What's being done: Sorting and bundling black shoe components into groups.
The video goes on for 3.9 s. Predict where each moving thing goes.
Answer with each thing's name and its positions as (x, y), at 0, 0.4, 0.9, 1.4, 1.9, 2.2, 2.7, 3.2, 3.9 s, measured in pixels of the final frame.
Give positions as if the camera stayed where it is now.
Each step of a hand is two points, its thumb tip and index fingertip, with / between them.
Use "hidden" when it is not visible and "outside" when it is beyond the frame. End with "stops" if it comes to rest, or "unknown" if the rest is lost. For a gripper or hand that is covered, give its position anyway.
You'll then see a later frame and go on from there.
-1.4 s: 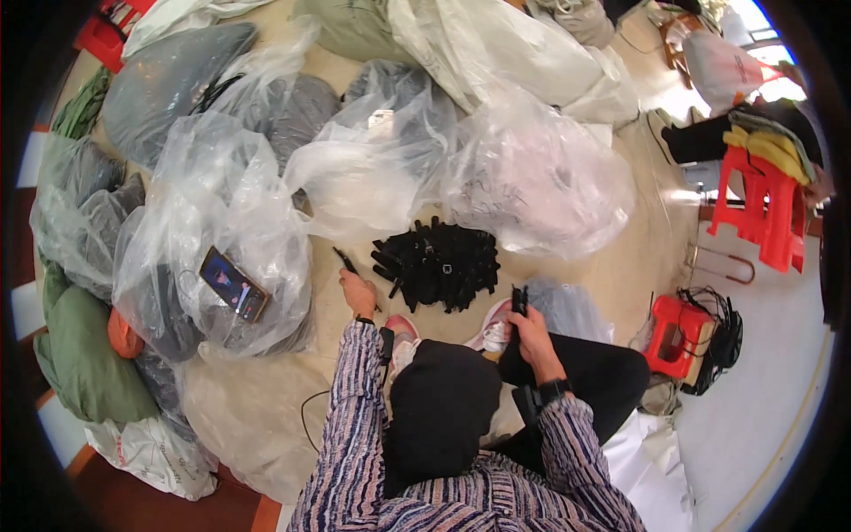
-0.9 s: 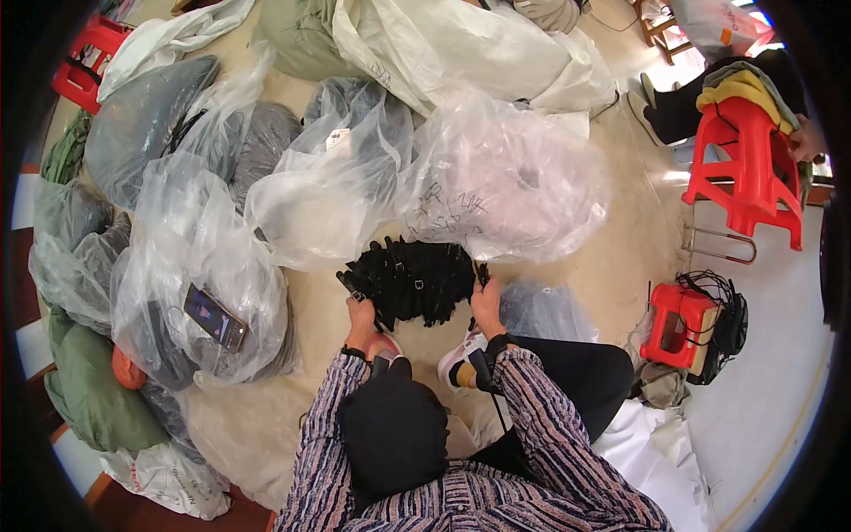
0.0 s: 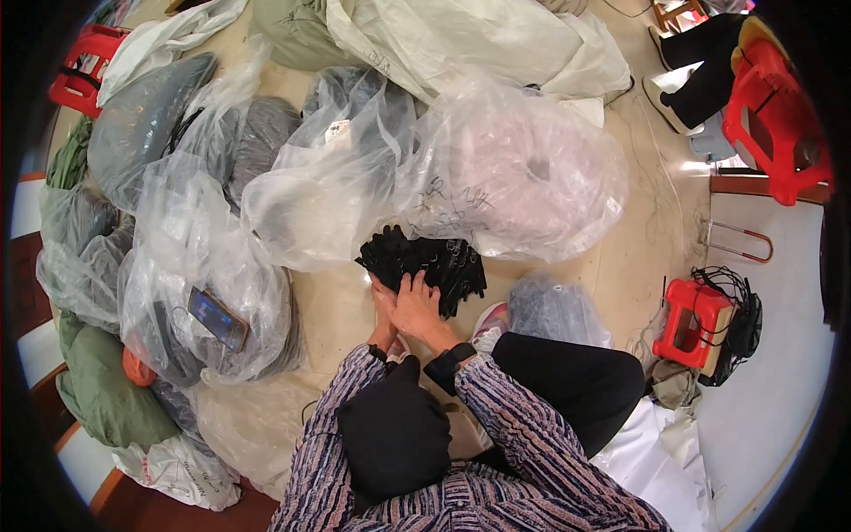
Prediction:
bundle of black straps: (392, 259) (388, 260) (381, 264) (354, 287) (389, 302) (453, 290) (602, 452) (563, 469) (557, 497)
left hand: (405, 276)/(377, 269) (412, 277)/(387, 262) (401, 279)/(390, 264) (360, 300)/(360, 289) (407, 338)/(409, 319) (441, 343)/(461, 300) (561, 489)/(596, 425) (557, 477)/(540, 431) (543, 503)/(562, 492)
right hand: (383, 294)/(412, 272) (420, 277)/(431, 258) (405, 291)/(405, 265) (401, 289)/(410, 283) (383, 331)/(415, 283) (430, 323)/(477, 269) (554, 487)/(575, 433) (524, 503)/(536, 475) (519, 505)/(564, 461)

